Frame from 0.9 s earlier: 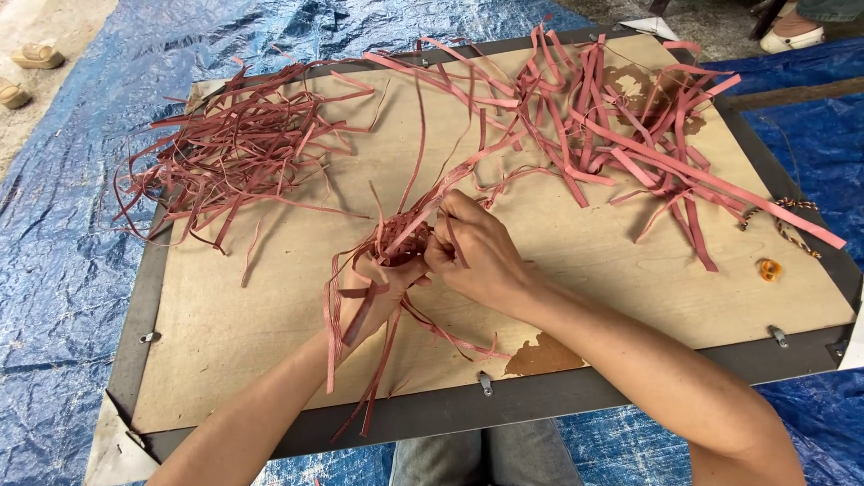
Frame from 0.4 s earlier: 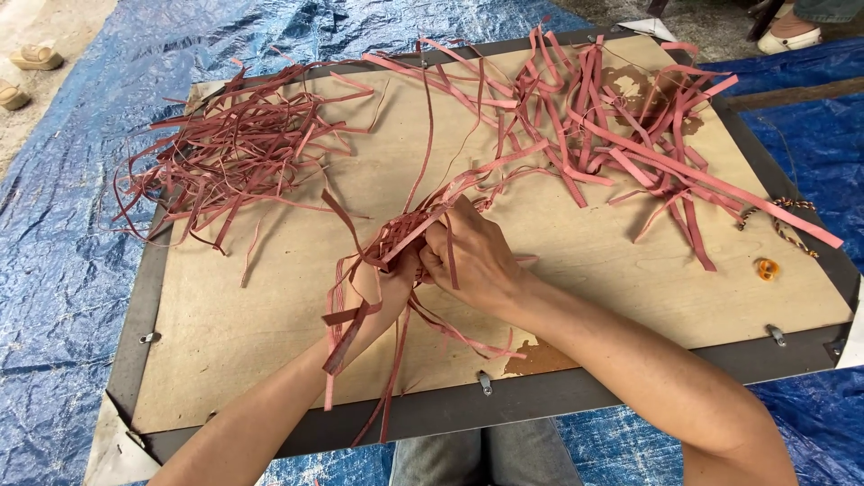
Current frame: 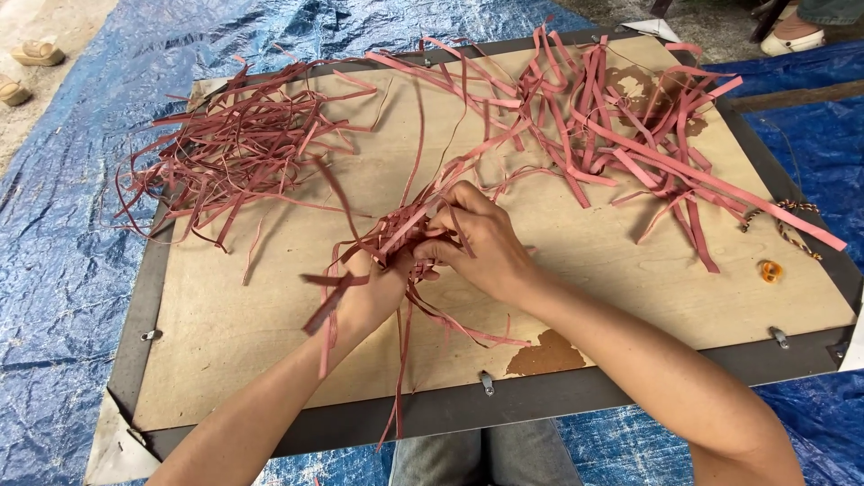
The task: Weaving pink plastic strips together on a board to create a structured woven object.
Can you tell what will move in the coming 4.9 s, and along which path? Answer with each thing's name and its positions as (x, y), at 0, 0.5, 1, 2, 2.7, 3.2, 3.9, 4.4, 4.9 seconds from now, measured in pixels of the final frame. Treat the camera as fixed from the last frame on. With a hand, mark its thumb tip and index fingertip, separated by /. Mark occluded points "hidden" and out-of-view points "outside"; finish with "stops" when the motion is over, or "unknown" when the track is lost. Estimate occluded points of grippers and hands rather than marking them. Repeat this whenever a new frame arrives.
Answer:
partly woven pink strip basket: (408, 240) (416, 246) (424, 250) (429, 258) (425, 256) (421, 254) (424, 255) (426, 258) (430, 263)
left hand: (416, 252)/(428, 228) (417, 257)/(422, 258) (443, 265)/(445, 244) (435, 280)/(436, 250) (440, 256)/(427, 223) (444, 249)/(441, 231) (446, 255)/(440, 226) (415, 264)/(436, 232) (438, 248)/(447, 231)
right hand: (419, 249)/(434, 237) (433, 239)/(442, 231) (455, 230)/(437, 215) (470, 205)/(459, 166) (470, 218)/(472, 231) (467, 231)/(457, 233) (457, 231)/(452, 239) (453, 234)/(443, 238) (459, 237)/(450, 243)

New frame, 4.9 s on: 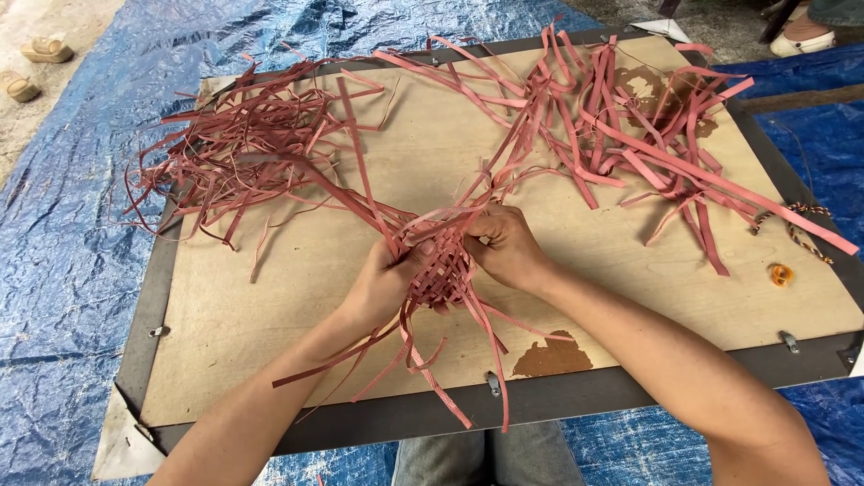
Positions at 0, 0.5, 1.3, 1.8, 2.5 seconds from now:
left hand: (445, 247)/(454, 231) (445, 244)/(455, 237) (436, 249)/(445, 236) (441, 256)/(449, 238) (421, 240)/(430, 243)

